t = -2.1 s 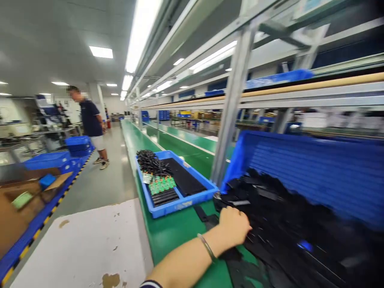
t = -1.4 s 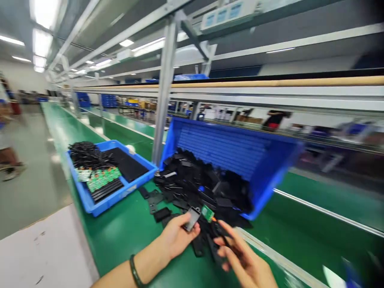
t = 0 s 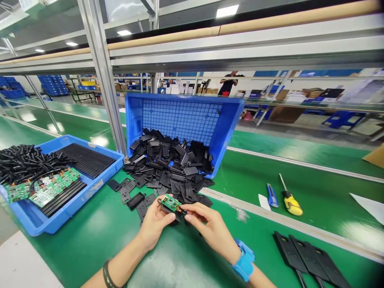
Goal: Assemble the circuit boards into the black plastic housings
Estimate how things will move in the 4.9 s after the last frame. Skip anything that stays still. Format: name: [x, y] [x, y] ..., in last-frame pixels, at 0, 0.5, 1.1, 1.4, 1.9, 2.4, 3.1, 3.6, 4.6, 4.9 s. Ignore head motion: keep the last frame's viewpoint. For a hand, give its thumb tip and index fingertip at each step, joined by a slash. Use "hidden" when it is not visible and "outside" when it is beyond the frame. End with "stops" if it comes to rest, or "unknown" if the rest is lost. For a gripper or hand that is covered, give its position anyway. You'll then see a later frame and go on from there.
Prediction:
green circuit board with cables: [172, 204] [172, 206] [167, 209] [166, 209] [166, 209] [165, 210] [173, 218] [176, 217] [167, 210] [173, 209]
black plastic housing base: [168, 207] [169, 208] [167, 211] [165, 210] [165, 210] [165, 211] [172, 220] [174, 219] [167, 213] [173, 211]
left hand: [175, 215]/[171, 196] [175, 212]/[170, 191] [169, 204]/[170, 201] [170, 205]/[169, 202] [169, 205]/[167, 201] [167, 205]/[166, 202] [180, 219]/[180, 220] [179, 223]/[181, 224] [173, 206]/[174, 203] [182, 218]/[178, 203]
right hand: [186, 215]/[180, 207] [189, 213]/[180, 210] [182, 218]/[182, 221] [175, 220]/[181, 233] [174, 219]/[179, 229] [174, 219]/[180, 230] [181, 216]/[175, 215] [178, 217]/[176, 218] [185, 193]/[192, 185] [193, 189]/[193, 183]

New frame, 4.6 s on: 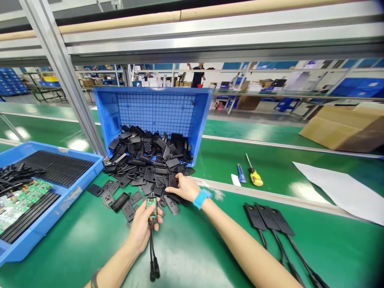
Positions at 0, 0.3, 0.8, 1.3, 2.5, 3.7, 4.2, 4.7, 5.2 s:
green circuit board with cables: [152, 208] [157, 205] [163, 207] [165, 210] hidden hidden hidden hidden hidden
black plastic housing base: [152, 210] [157, 207] [163, 210] [165, 213] hidden hidden hidden hidden hidden
black plastic housing cover: [174, 181] [174, 174] [179, 193] [194, 187] [179, 206] hidden hidden hidden [278, 222]
set of green circuit boards with cables: [23, 203] [23, 203] [23, 203] [23, 203] [23, 203] [23, 203] [7, 217] [75, 175] [166, 206]
left hand: [157, 203]/[159, 199] [166, 213]/[162, 199] [172, 219]/[170, 208] [174, 222]/[171, 205] [182, 235]/[169, 200] [72, 187]/[75, 179] [31, 184]/[28, 185] [20, 183]/[21, 182] [157, 202]/[160, 200]
right hand: [169, 187]/[175, 179] [175, 182]/[175, 176] [186, 188]/[186, 182] [201, 177]/[197, 175] [171, 216]/[172, 189] unknown

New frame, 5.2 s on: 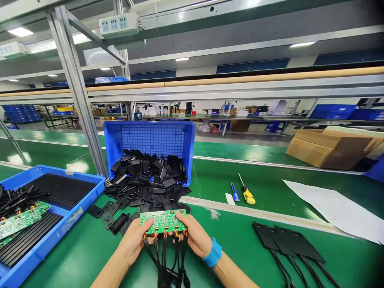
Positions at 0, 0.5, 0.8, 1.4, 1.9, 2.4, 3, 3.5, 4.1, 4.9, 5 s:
set of green circuit boards with cables: [163, 222] [165, 224] [165, 224] [165, 229] [168, 230] [160, 233] [84, 240] [85, 235] stops
green circuit board with cables: hidden hidden hidden hidden hidden hidden [161, 260] [165, 249] [164, 226] [161, 233] [160, 233]
black plastic housing base: hidden hidden hidden hidden hidden hidden hidden [131, 215] [157, 226] [160, 234] [159, 234]
left hand: [155, 218]/[158, 218] [159, 223]/[162, 224] [159, 223]/[162, 225] [161, 225]/[163, 225] [163, 232]/[163, 236] [164, 253]/[154, 219] [80, 252]/[83, 225] [132, 222]/[131, 206] [161, 227]/[165, 220] [161, 228]/[161, 221] [160, 226]/[161, 223]
right hand: [175, 211]/[167, 217] [170, 220]/[167, 222] [171, 218]/[168, 220] [167, 224]/[164, 223] [164, 228]/[167, 230] [165, 237]/[160, 230] [160, 262]/[157, 244] [174, 261]/[178, 267] [172, 237]/[176, 240] [169, 244]/[174, 250] [168, 245]/[173, 251]

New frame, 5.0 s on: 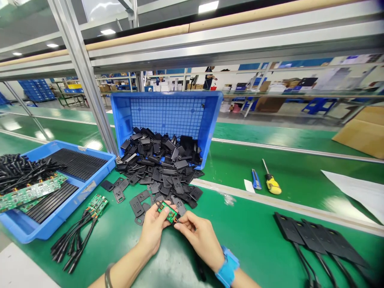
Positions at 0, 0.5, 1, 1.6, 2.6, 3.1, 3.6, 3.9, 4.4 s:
green circuit board with cables: [168, 212] [166, 212] [166, 212] [174, 218] [175, 221] [171, 218] [169, 212] [168, 210] hidden
black plastic housing base: [167, 213] [165, 213] [165, 213] [173, 220] [173, 223] [171, 220] [169, 214] [168, 213] hidden
black plastic housing cover: hidden hidden hidden hidden hidden [196, 193] [193, 193] [191, 190] [176, 217]
left hand: [169, 206]/[170, 202] [168, 206]/[167, 202] [168, 205]/[167, 202] [181, 222]/[182, 222] [179, 227]/[183, 230] [178, 214]/[179, 213] [179, 220]/[176, 210] [179, 219]/[175, 209] [186, 240]/[183, 217]
right hand: [176, 224]/[181, 229] [174, 225]/[179, 235] [176, 221]/[178, 233] [182, 218]/[176, 218] [180, 221]/[177, 222] [205, 201]/[204, 205] [198, 200]/[189, 190] [195, 194]/[195, 194] [178, 208]/[181, 206]

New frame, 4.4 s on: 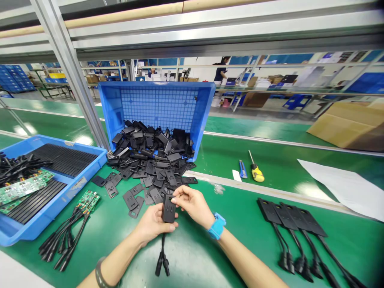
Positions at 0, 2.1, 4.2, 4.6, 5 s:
black plastic housing cover: [169, 209] [249, 205] stops
green circuit board with cables: hidden [111, 187] [167, 181] [152, 196] [149, 199]
left hand: [179, 230]/[176, 208] [99, 207]/[105, 203] [153, 206]/[151, 188] [156, 203]/[154, 183] [151, 193]/[153, 191]
right hand: [171, 200]/[174, 198] [156, 219]/[151, 205] [174, 191]/[173, 180] [166, 203]/[155, 197] [159, 209]/[155, 201]

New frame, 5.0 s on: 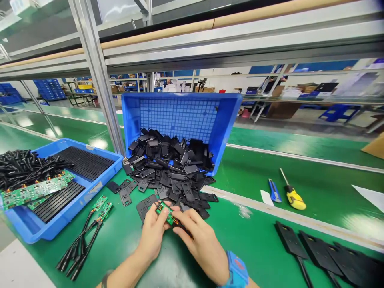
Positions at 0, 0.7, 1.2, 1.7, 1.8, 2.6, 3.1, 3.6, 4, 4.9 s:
green circuit board with cables: [166, 213] [166, 213] [164, 214] [168, 216] [171, 220] [174, 223] [172, 214] [172, 209] [179, 215] hidden
black plastic housing base: [165, 214] [165, 214] [164, 214] [168, 219] [170, 222] [172, 225] [172, 216] [172, 212] [179, 218] hidden
black plastic housing cover: hidden hidden hidden hidden hidden hidden hidden [206, 193] [195, 213] [182, 221]
left hand: [168, 207]/[170, 204] [168, 206]/[165, 202] [166, 206]/[165, 202] [176, 211]/[175, 210] [180, 219]/[180, 221] [179, 225]/[183, 226] [179, 212]/[177, 211] [181, 217]/[177, 206] [191, 235]/[187, 220] [192, 232]/[191, 222]
right hand: [177, 226]/[172, 215] [173, 225]/[179, 236] [173, 223]/[180, 235] [175, 222]/[181, 232] [180, 217]/[176, 219] [180, 219]/[178, 221] [227, 204]/[226, 207] [214, 196]/[211, 197] [200, 202]/[196, 197] [187, 206]/[187, 219]

